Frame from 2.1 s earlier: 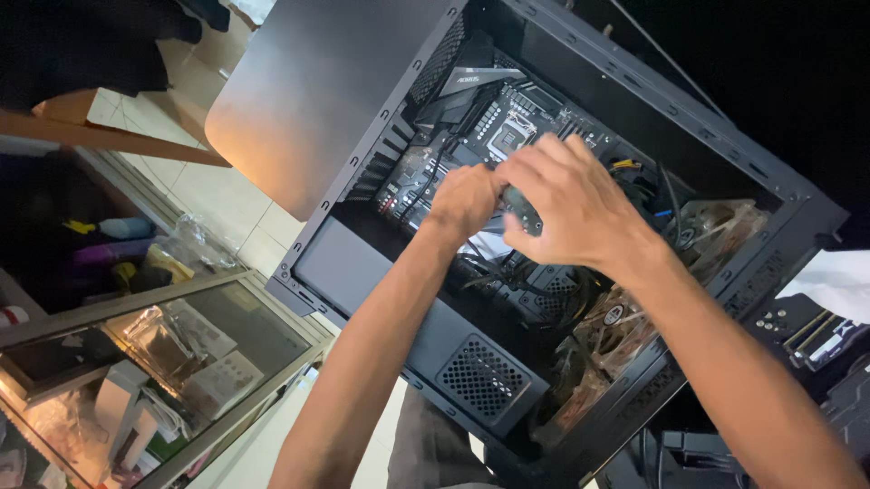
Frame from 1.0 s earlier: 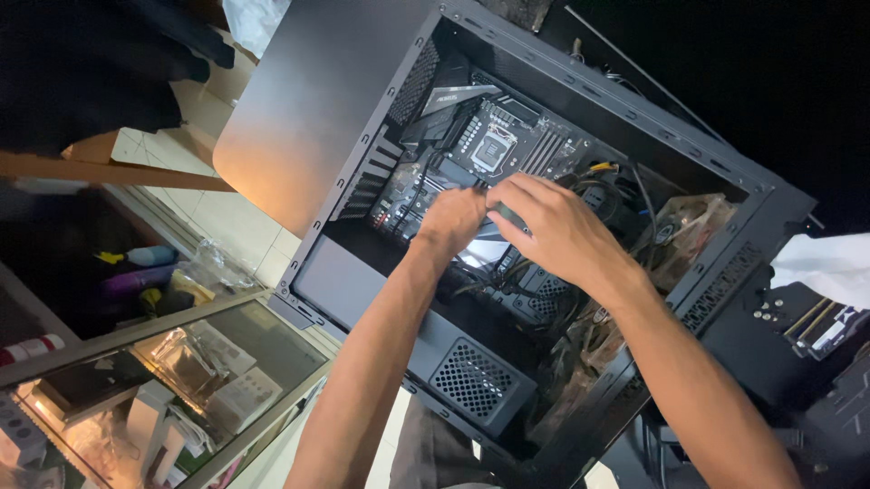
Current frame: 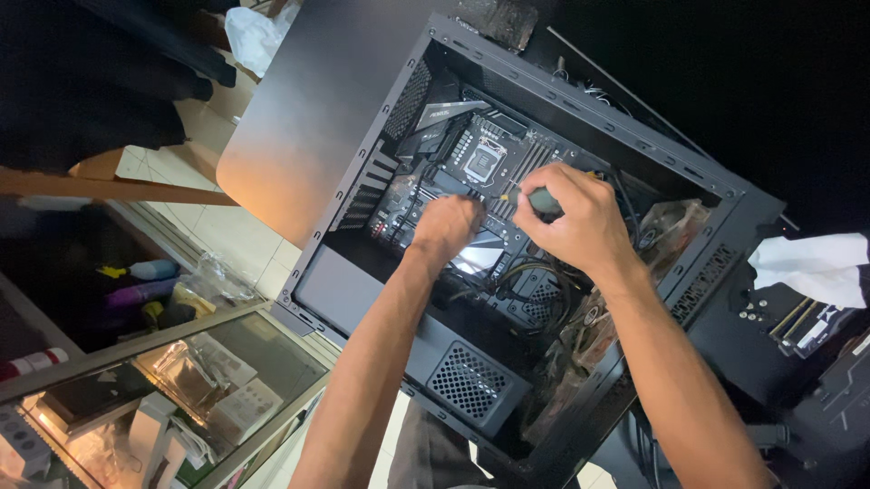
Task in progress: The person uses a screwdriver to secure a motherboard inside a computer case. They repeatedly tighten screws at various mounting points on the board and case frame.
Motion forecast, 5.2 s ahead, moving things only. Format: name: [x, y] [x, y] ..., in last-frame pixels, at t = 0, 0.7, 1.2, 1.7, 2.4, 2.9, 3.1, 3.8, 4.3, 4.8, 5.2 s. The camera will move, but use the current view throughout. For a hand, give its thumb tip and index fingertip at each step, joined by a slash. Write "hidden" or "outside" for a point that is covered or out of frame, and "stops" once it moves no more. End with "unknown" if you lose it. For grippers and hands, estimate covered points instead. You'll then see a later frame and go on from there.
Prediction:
green-handled screwdriver: [538, 201] [535, 205] [534, 210] [534, 211] [536, 211] [670, 211] [743, 276] outside outside outside outside
small metal screw: hidden hidden hidden hidden hidden hidden [621, 181] outside hidden hidden hidden
left hand: [470, 229]/[472, 233] [464, 228]/[466, 229] [467, 223]/[470, 233] [464, 228]/[464, 237] [467, 235]/[470, 230] [538, 191]/[538, 198] [630, 220]/[612, 217] outside [783, 308]/[822, 318] [753, 310]/[774, 305] [807, 328]/[818, 312]
right hand: [517, 192]/[519, 192] [514, 195]/[517, 199] [513, 201]/[514, 203] [512, 201]/[516, 203] [513, 201]/[516, 204] [702, 206]/[724, 215] [789, 281]/[815, 293] outside outside outside outside

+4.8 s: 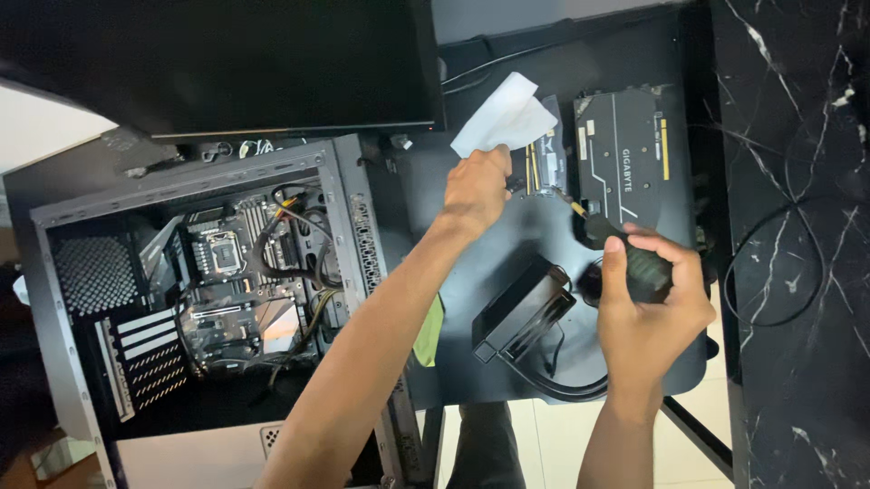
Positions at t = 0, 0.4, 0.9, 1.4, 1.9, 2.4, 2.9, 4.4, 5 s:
green-handled screwdriver: [612, 239] [597, 235] [299, 266] [96, 335] [107, 335] [112, 335] [89, 340] [99, 344] [93, 351]
left hand: [495, 191]/[503, 176] [497, 187]/[499, 167] [218, 245]/[195, 216] [255, 357]/[228, 331] [257, 352]/[243, 319] [227, 344]/[219, 316] [242, 353]/[220, 308] [235, 335]/[236, 321] [240, 345]/[228, 320]
right hand: [620, 240]/[632, 240] [600, 233]/[612, 244] [300, 276]/[348, 256] [102, 345]/[81, 333] [112, 346]/[98, 325] [122, 348]/[106, 326] [106, 343]/[12, 311] [104, 369]/[73, 330] [90, 371]/[75, 343]

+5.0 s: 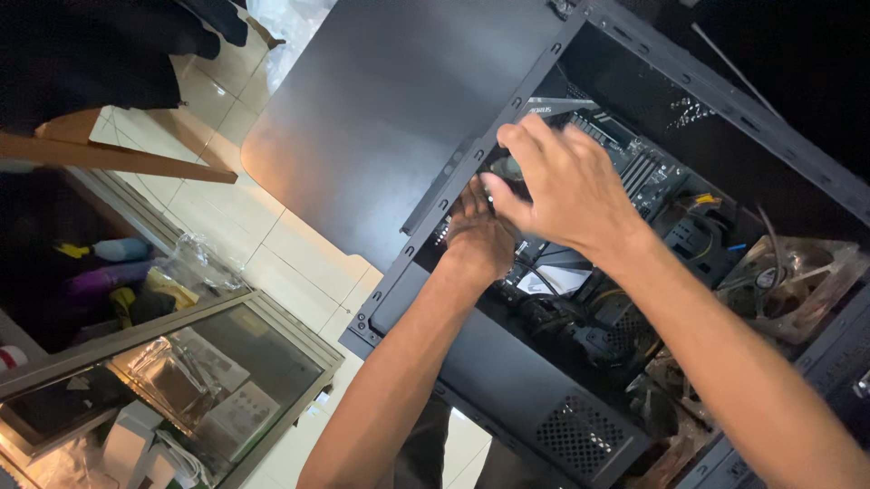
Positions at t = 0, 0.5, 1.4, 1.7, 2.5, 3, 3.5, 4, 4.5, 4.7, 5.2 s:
green-handled screwdriver: [511, 168] [511, 168] [505, 167] [501, 169] [511, 177] [506, 172] [510, 176] [523, 168] [528, 173] [529, 176] [531, 180]
left hand: [499, 243]/[491, 206] [496, 243]/[492, 205] [493, 246]/[496, 206] [489, 251]/[495, 205] [498, 247]/[495, 206] [502, 233]/[493, 201] [499, 243]/[489, 196] [511, 217]/[476, 191] [530, 234]/[472, 165] [523, 225]/[473, 167] [523, 238]/[469, 174]
right hand: [486, 181]/[500, 143] [500, 176]/[498, 154] [499, 156]/[500, 144] [506, 162]/[511, 150] [480, 183]/[499, 151] [505, 189]/[492, 162] [488, 177]/[505, 152] [518, 178]/[519, 157] [523, 181]/[529, 161] [529, 181]/[527, 163] [534, 188]/[536, 181]

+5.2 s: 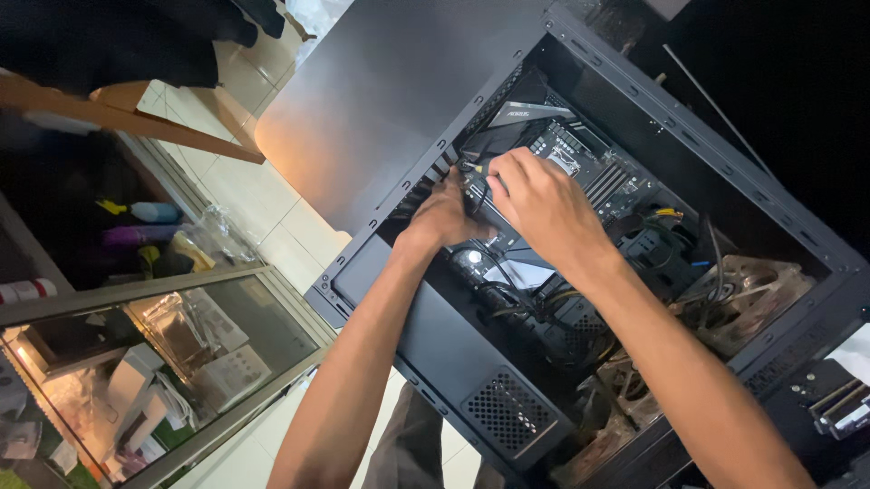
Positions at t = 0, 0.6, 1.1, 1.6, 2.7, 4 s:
green-handled screwdriver: [488, 173] [573, 172] [676, 197] [721, 219] outside [739, 294]
small metal screw: hidden hidden [558, 128] [600, 118] hidden hidden
left hand: [492, 231]/[453, 168] [482, 228]/[469, 193] [538, 136]/[533, 88] [587, 118]/[598, 103] outside [617, 203]/[624, 190]
right hand: [491, 180]/[493, 174] [600, 170]/[603, 158] [749, 199]/[732, 208] [804, 245]/[795, 236] outside [798, 322]/[811, 309]

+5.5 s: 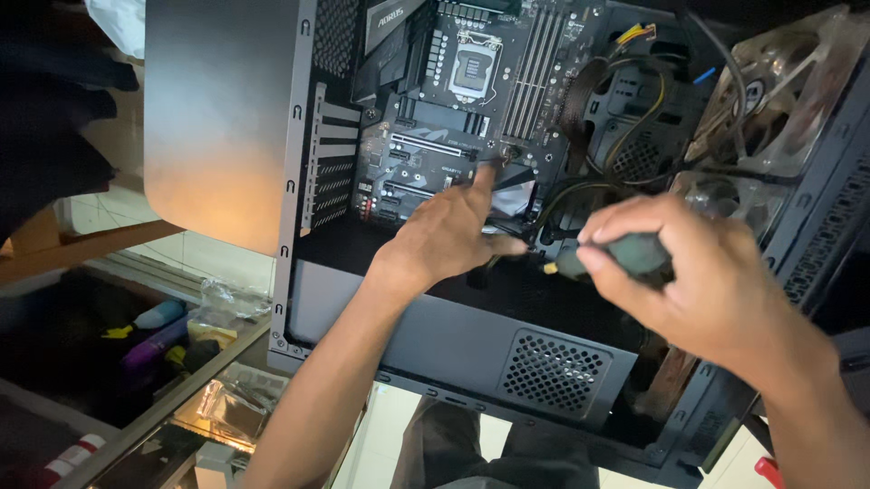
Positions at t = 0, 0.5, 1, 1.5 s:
green-handled screwdriver: [612, 258] [579, 263] [583, 264] [577, 270]
left hand: [523, 249]/[485, 168] [495, 242]/[508, 171] [484, 233]/[525, 188] [477, 227]/[519, 178]
right hand: [591, 273]/[609, 234] [561, 270]/[567, 254] [562, 266]/[569, 249] [557, 275]/[561, 259]

